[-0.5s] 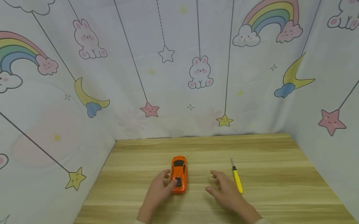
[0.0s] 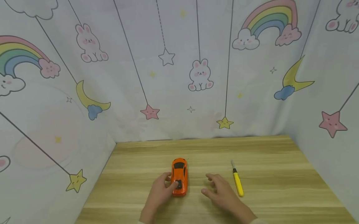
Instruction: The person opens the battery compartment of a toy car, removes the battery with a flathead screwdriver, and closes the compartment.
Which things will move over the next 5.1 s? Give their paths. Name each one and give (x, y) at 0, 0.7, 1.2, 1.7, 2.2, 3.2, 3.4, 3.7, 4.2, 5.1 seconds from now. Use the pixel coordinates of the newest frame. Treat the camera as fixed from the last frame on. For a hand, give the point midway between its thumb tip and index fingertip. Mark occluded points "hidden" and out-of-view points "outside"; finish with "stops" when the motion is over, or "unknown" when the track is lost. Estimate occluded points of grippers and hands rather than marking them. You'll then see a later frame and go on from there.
right hand: (200, 180) (193, 181) (189, 181) (185, 180) (183, 180) (180, 180) stops

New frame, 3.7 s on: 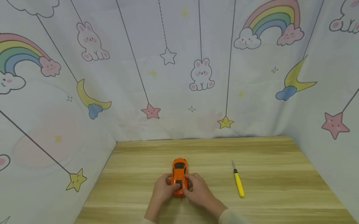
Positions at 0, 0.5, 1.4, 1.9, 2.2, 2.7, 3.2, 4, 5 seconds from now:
orange toy car: (179, 177) (180, 177) (182, 176) (184, 176) (185, 177) (187, 179) (189, 180) (190, 182) (193, 180)
left hand: (172, 178) (173, 178) (177, 180) (178, 180) (177, 177) (177, 175) (177, 175) (179, 180) (180, 177)
right hand: (180, 181) (180, 180) (179, 182) (184, 181) (185, 180) (190, 181) (192, 178) (194, 178) (195, 176)

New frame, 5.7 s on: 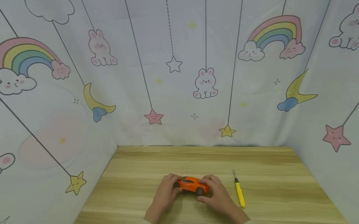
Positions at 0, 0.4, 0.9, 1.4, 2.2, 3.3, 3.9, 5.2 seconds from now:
right hand: (193, 188) (193, 187) (195, 184) (197, 183) (197, 182) (196, 182) (196, 182) (198, 184)

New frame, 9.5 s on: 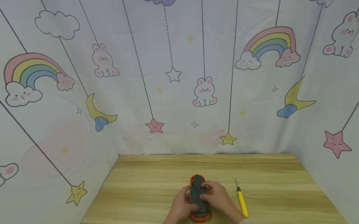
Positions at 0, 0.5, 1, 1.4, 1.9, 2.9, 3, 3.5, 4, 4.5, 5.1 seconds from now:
black battery cover: (198, 196) (198, 196) (198, 195) (197, 195) (198, 194) (210, 188) (211, 188) (215, 189) (220, 192) stops
right hand: (198, 189) (197, 189) (197, 187) (199, 187) (199, 186) (212, 181) (213, 181) (217, 182) (220, 183) stops

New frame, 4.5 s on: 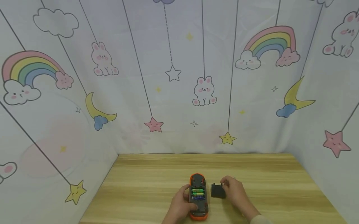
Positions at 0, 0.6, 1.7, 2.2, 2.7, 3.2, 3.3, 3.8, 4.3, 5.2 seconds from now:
yellow-handled screwdriver: (240, 204) (240, 204) (240, 204) (240, 204) (240, 204) (236, 201) (235, 200) (235, 199) (235, 196) (237, 195)
right hand: (219, 183) (218, 184) (221, 183) (229, 185) (231, 190) (231, 192) (232, 192) (233, 192) (234, 193) (238, 190)

